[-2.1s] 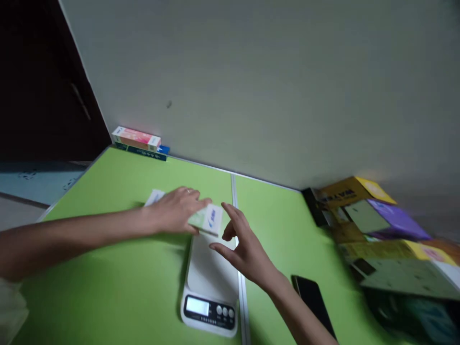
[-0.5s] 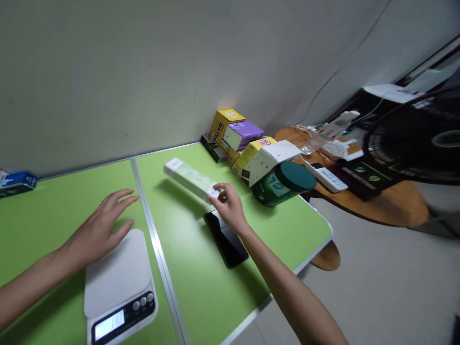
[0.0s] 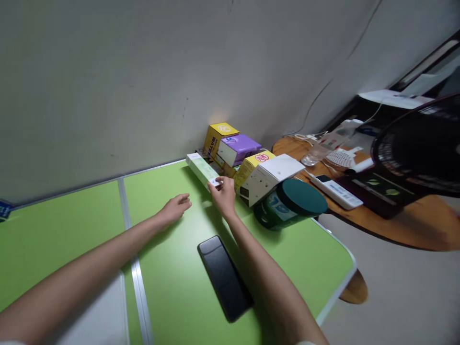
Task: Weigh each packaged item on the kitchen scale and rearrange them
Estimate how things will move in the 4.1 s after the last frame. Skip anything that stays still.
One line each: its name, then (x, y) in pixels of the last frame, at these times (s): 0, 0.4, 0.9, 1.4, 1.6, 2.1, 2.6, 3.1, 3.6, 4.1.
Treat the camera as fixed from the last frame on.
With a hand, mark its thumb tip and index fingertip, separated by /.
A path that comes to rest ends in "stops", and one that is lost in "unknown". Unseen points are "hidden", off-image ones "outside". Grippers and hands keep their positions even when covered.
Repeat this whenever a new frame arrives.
light green and white toothpaste box: (205, 171) (194, 176) (193, 177) (199, 169) (204, 169) (203, 163) (204, 163) (204, 163) (205, 164) (205, 169)
black and silver toothpaste box: (203, 155) (203, 155) (207, 165) (208, 163) (210, 161) (210, 157) (211, 157) stops
left hand: (192, 202)/(189, 195) (202, 185)/(185, 173) (204, 194)/(186, 174) (212, 186)/(201, 167) (213, 182)/(205, 166) (214, 175)/(206, 162) (216, 178)/(206, 162) (217, 178)/(206, 161) (213, 177)/(206, 163) (206, 187)/(201, 171)
right hand: (209, 183)/(214, 181) (215, 178)/(214, 174) (211, 176)/(215, 173) (214, 177)/(218, 169) (214, 174)/(220, 165) (216, 172)/(217, 164) (219, 174)/(218, 163) (219, 172)/(216, 162) (215, 175)/(218, 161) (215, 180)/(213, 176)

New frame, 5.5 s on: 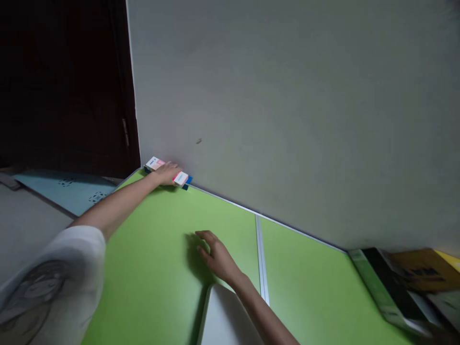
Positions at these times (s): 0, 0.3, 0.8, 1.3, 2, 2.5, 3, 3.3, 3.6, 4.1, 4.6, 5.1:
pink and white toothpaste box: (167, 171) (208, 236) outside outside outside outside (426, 340) (417, 334) (411, 325) (437, 313) (433, 304) (429, 296)
black and silver toothpaste box: (394, 283) (394, 283) (394, 283) (394, 283) (394, 283) (394, 283) (394, 283) (401, 280) (397, 273) outside outside (455, 308)
left hand: (177, 186)/(183, 174) (216, 251)/(225, 228) (222, 334)/(234, 297) (211, 338)/(222, 285) (213, 331)/(220, 295) (309, 293)/(295, 257) (364, 307)/(356, 296) (353, 298)/(345, 286) (346, 289)/(339, 277) (400, 294)/(378, 276) unknown
right hand: (201, 246)/(195, 233) (226, 260)/(231, 229) outside/(292, 338) outside/(307, 340) outside/(290, 335) outside outside (426, 320)/(457, 325) (418, 309)/(447, 315) outside outside outside

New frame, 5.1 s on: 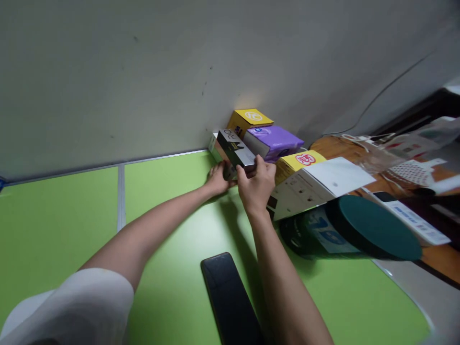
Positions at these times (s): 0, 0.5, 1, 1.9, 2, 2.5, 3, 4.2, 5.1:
blue toothpaste box: outside outside outside outside outside outside outside (45, 221) (66, 322)
black and silver toothpaste box: (236, 150) (231, 142) (231, 141) (233, 142) (233, 142) (231, 145) stops
left hand: (235, 181)/(227, 161) (231, 176)/(226, 162) (233, 180)/(225, 154) (235, 182)/(228, 155) (236, 182)/(228, 156) (227, 183)/(219, 157) (84, 235)/(105, 216) outside/(21, 242) outside
right hand: (239, 167)/(251, 156) (237, 155)/(237, 154) (235, 155)/(238, 153) (237, 157)/(238, 154) (238, 157)/(238, 155) (231, 164)/(230, 161) (90, 242)/(78, 233) (12, 252)/(23, 228) outside/(82, 305)

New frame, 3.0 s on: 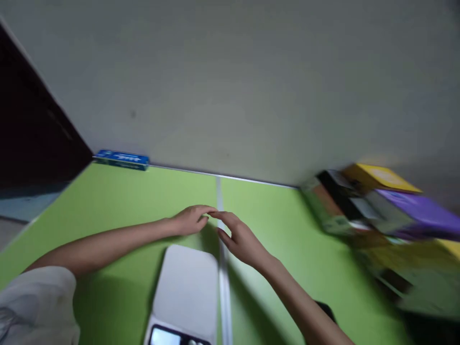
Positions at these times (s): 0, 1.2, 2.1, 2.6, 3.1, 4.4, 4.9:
blue toothpaste box: (122, 160) (148, 192) (188, 274) (183, 275) (183, 274) (316, 211) (319, 213)
left hand: (204, 219)/(218, 212) (145, 219)/(158, 203) (151, 291)/(160, 253) (135, 285)/(149, 235) (133, 285)/(153, 244) (322, 233)/(310, 214) unknown
right hand: (217, 227)/(207, 217) (154, 207)/(158, 194) (228, 307)/(218, 270) (241, 314)/(237, 266) (227, 317)/(224, 259) (326, 237)/(344, 239) (331, 240)/(352, 241)

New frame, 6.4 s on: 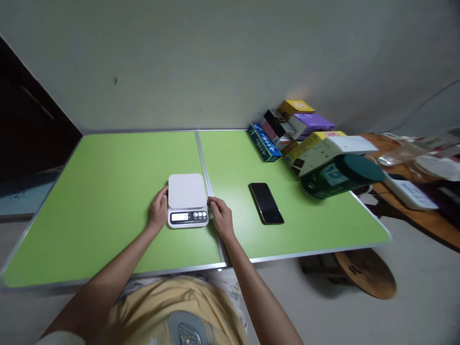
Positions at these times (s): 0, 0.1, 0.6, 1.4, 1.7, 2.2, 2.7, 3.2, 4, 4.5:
blue toothpaste box: (264, 142) (264, 142) (264, 142) (264, 142) (264, 142) (265, 144) (205, 182) (193, 188) (195, 185) (129, 145)
left hand: (164, 195)/(168, 188) (164, 195)/(168, 188) (166, 197)/(169, 188) (165, 203)/(167, 189) (164, 200)/(164, 191) (196, 198)/(207, 194) (173, 190)/(165, 163) (159, 197)/(153, 176) (159, 194)/(157, 175) (104, 150)/(96, 141)
right hand: (211, 203)/(206, 200) (211, 203)/(205, 200) (211, 203)/(205, 200) (213, 204)/(208, 197) (258, 171)/(259, 164) (268, 152)/(275, 152) (237, 188)/(233, 174) (222, 194)/(220, 175) (214, 184)/(213, 173) (142, 144)/(142, 135)

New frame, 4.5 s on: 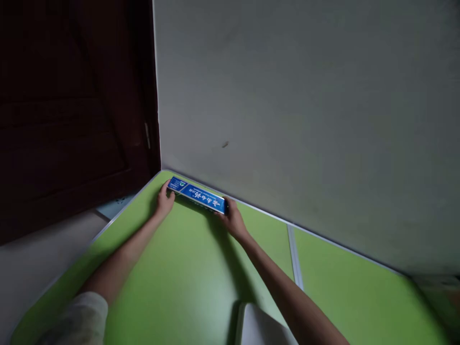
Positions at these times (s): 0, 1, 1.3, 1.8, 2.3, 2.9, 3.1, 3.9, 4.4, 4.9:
blue toothpaste box: (197, 196) (186, 177) stops
black and silver toothpaste box: outside outside outside outside outside outside outside (248, 287) (186, 174) (185, 168)
left hand: (173, 194)/(171, 180) (173, 180)/(164, 167) (234, 254)/(243, 248) outside outside outside/(267, 309) outside/(247, 311) (206, 269)/(213, 246) (169, 173)/(169, 165) (167, 166)/(169, 158)
right hand: (216, 212)/(221, 199) (203, 192)/(209, 186) (244, 267)/(242, 260) outside outside outside outside (281, 325)/(276, 298) (200, 185)/(201, 175) (195, 176)/(195, 170)

